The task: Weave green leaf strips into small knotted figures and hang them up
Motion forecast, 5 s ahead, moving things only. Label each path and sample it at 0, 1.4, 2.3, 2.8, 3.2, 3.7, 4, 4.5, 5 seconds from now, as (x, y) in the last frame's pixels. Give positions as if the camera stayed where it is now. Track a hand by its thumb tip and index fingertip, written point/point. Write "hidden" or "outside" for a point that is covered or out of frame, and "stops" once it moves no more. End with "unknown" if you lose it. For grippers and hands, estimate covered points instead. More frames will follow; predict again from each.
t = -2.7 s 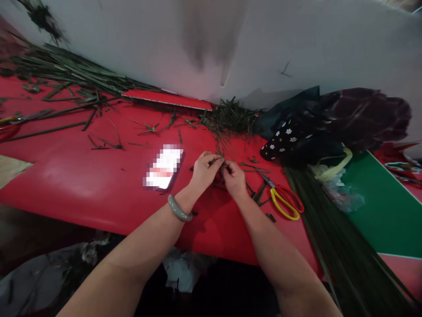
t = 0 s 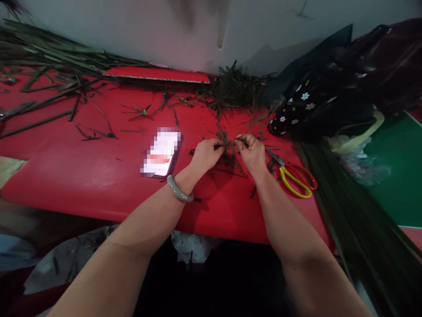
woven green leaf figure with long strands: (270, 109) (262, 100) (255, 97) (281, 102) (260, 104) (270, 106) (277, 109) (298, 107) (302, 114)
left hand: (223, 148)/(227, 147) (220, 155)/(222, 155) (220, 156)/(221, 155) (219, 157)/(219, 157) (219, 157)/(219, 158) (225, 152)/(220, 150) (224, 148)/(223, 150) (223, 148)/(223, 149) (224, 147)/(225, 145)
right hand: (235, 141)/(233, 140) (231, 142)/(227, 140) (230, 145)/(227, 143) (231, 147)/(227, 144) (227, 149)/(222, 146) (232, 146)/(228, 143) (233, 146)/(229, 143) (235, 145)/(233, 142) (239, 142)/(237, 140)

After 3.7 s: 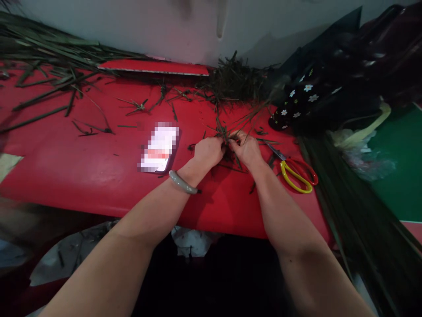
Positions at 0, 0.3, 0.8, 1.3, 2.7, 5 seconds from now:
woven green leaf figure with long strands: (271, 98) (278, 102) (300, 99) (304, 105) (314, 94) (319, 87)
left hand: (224, 147)/(219, 145) (223, 143)/(223, 145) (223, 143)/(222, 144) (222, 142)/(224, 140) (223, 130)/(222, 136) (223, 139)/(222, 142)
right hand: (231, 141)/(227, 138) (232, 141)/(229, 138) (234, 139)/(232, 137) (238, 136)/(236, 134) (242, 135)/(240, 131) (245, 134)/(241, 130)

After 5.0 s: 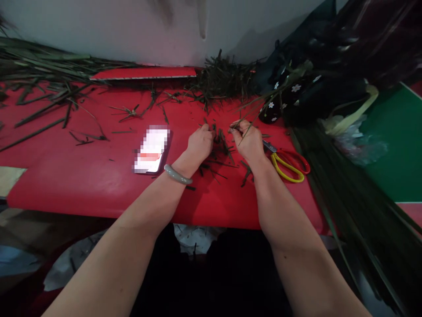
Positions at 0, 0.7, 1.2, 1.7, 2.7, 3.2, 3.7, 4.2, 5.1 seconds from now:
woven green leaf figure with long strands: (295, 77) (322, 90) (316, 73) (350, 47) (361, 94) (335, 113) (313, 109) (328, 143) (265, 193)
short folded green leaf strip: hidden hidden hidden (248, 172) (229, 127) (224, 127) (223, 127) (221, 125) (222, 122)
left hand: (213, 136)/(213, 139) (213, 126)/(214, 127) (221, 145)/(224, 140) (250, 173)/(242, 168) (225, 135)/(225, 140) (223, 133)/(226, 134) (222, 135)/(226, 133) (220, 134)/(221, 132) (220, 131)/(219, 127)
right hand: (232, 130)/(228, 126) (236, 124)/(233, 120) (240, 124)/(236, 120) (256, 118)/(254, 116) (249, 117)/(247, 115) (232, 127)/(231, 124) (227, 131)/(225, 131) stops

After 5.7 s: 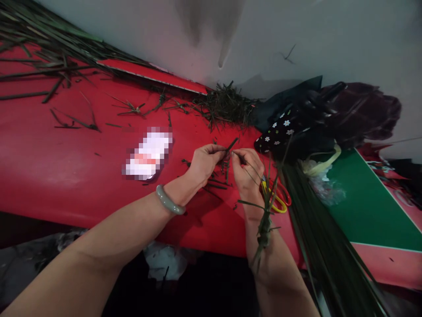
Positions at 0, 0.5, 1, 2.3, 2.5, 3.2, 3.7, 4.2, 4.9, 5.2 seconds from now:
woven green leaf figure with long strands: (264, 225) (259, 227) (272, 212) (290, 135) (275, 118) (259, 122) (255, 123) (251, 120) (256, 121) (261, 128)
short folded green leaf strip: (231, 145) (231, 147) (229, 150) (229, 154) (223, 154) (221, 157) (218, 155) stops
left hand: (226, 153)/(227, 151) (226, 155)/(228, 151) (227, 156)/(230, 152) (228, 161)/(229, 162) (227, 160)/(229, 160) (218, 161)/(224, 159) (217, 163)/(219, 162) unknown
right hand: (235, 154)/(232, 154) (233, 155)/(230, 155) (230, 155)/(228, 156) (235, 150)/(233, 151) (235, 152)/(231, 151) (227, 156)/(222, 154) (226, 158)/(222, 155) (225, 159)/(220, 156) (228, 156)/(225, 155) (229, 156)/(226, 154)

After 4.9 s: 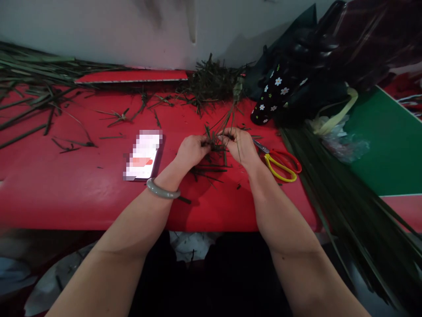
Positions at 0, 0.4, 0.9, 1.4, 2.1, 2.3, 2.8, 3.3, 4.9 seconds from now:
woven green leaf figure with long strands: (237, 91) (246, 97) (230, 89) (233, 91) (226, 91) (225, 91) (216, 90) stops
right hand: (218, 138)/(216, 138) (219, 137)/(217, 136) (216, 140)/(213, 138) (217, 139)/(214, 139) (214, 142)/(210, 142) (214, 143)/(210, 142) (216, 141)/(213, 143) (216, 142)/(212, 142) (218, 151)/(217, 152)

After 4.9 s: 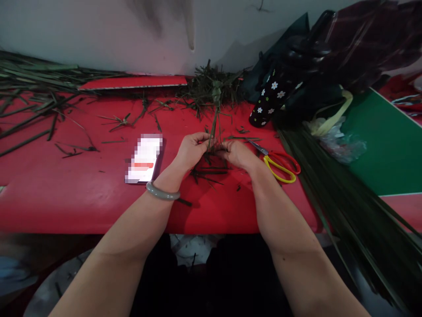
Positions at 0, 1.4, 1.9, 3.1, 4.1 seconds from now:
woven green leaf figure with long strands: (216, 95) (224, 96) (222, 98) (222, 95) (227, 95)
left hand: (213, 141)/(216, 141) (209, 137)/(211, 133) (207, 138)/(208, 135) (216, 144)/(216, 143) (213, 143)/(214, 142)

